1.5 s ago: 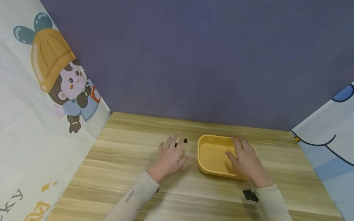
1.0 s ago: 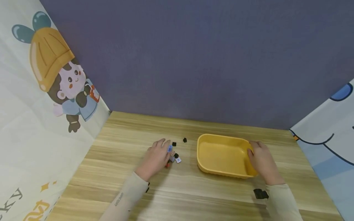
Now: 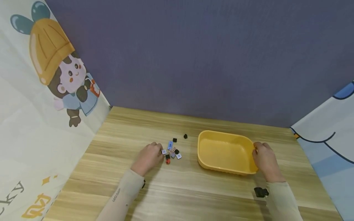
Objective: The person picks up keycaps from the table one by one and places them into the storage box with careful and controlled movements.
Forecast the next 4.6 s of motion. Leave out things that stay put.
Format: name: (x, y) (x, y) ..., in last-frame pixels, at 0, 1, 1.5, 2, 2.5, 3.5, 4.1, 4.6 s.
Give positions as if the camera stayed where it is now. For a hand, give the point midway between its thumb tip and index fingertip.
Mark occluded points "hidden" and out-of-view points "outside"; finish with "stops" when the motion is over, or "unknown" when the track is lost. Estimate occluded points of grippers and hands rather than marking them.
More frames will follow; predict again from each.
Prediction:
white square keycap: (164, 152) (181, 143) (210, 146) (208, 154) (206, 162) stops
left hand: (163, 155) (181, 145) (209, 147) (208, 145) (189, 144) (171, 162) stops

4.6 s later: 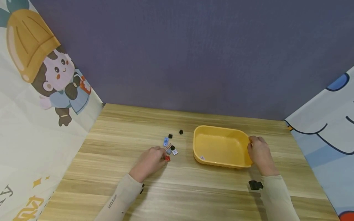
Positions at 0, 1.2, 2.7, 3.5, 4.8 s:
red keycap: (168, 159) (211, 141) (207, 161) stops
left hand: (168, 162) (211, 144) (172, 135) (165, 142) (171, 138)

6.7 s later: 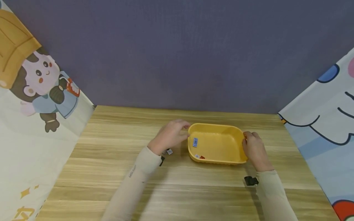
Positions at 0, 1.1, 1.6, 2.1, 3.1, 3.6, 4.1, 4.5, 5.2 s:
pink rectangular keycap: (163, 146) (163, 146) (162, 145) (162, 145) (180, 136) (209, 138) (206, 149) stops
left hand: (192, 131) (161, 145) (160, 152) (159, 152) (178, 139) (207, 141) (209, 142) (192, 141) (163, 147)

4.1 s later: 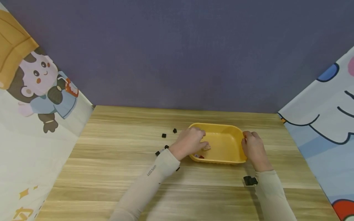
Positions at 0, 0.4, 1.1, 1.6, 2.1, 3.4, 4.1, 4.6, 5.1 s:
black keycap: hidden hidden hidden (158, 153) (159, 153) (168, 143) (201, 139) (219, 146) (218, 158)
left hand: (209, 142) (192, 141) (163, 147) (158, 155) (158, 158) (167, 146) (201, 142) (219, 149) (220, 149)

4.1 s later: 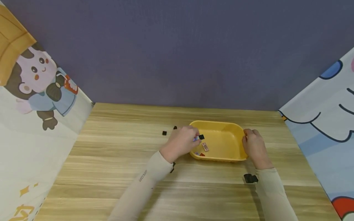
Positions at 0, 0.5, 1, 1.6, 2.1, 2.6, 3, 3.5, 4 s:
black keycap: (201, 137) (219, 144) (219, 156) stops
black keycap: (175, 128) (175, 128) (175, 128) (175, 128) (175, 128) (176, 127) (175, 127) (180, 124) (197, 132)
left hand: (201, 139) (219, 147) (220, 147) (203, 139) (180, 129) (177, 130) (177, 130) (182, 127) (200, 135)

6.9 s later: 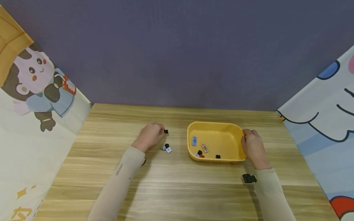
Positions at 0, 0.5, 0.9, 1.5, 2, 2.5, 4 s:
black keycap: (166, 131) (186, 137) (194, 141) (193, 152) stops
gray-blue square keycap: (164, 148) hidden hidden hidden (164, 148) (164, 148) (204, 137)
left hand: (166, 134) (186, 139) (193, 142) (177, 139) (165, 147) (165, 149) (206, 139)

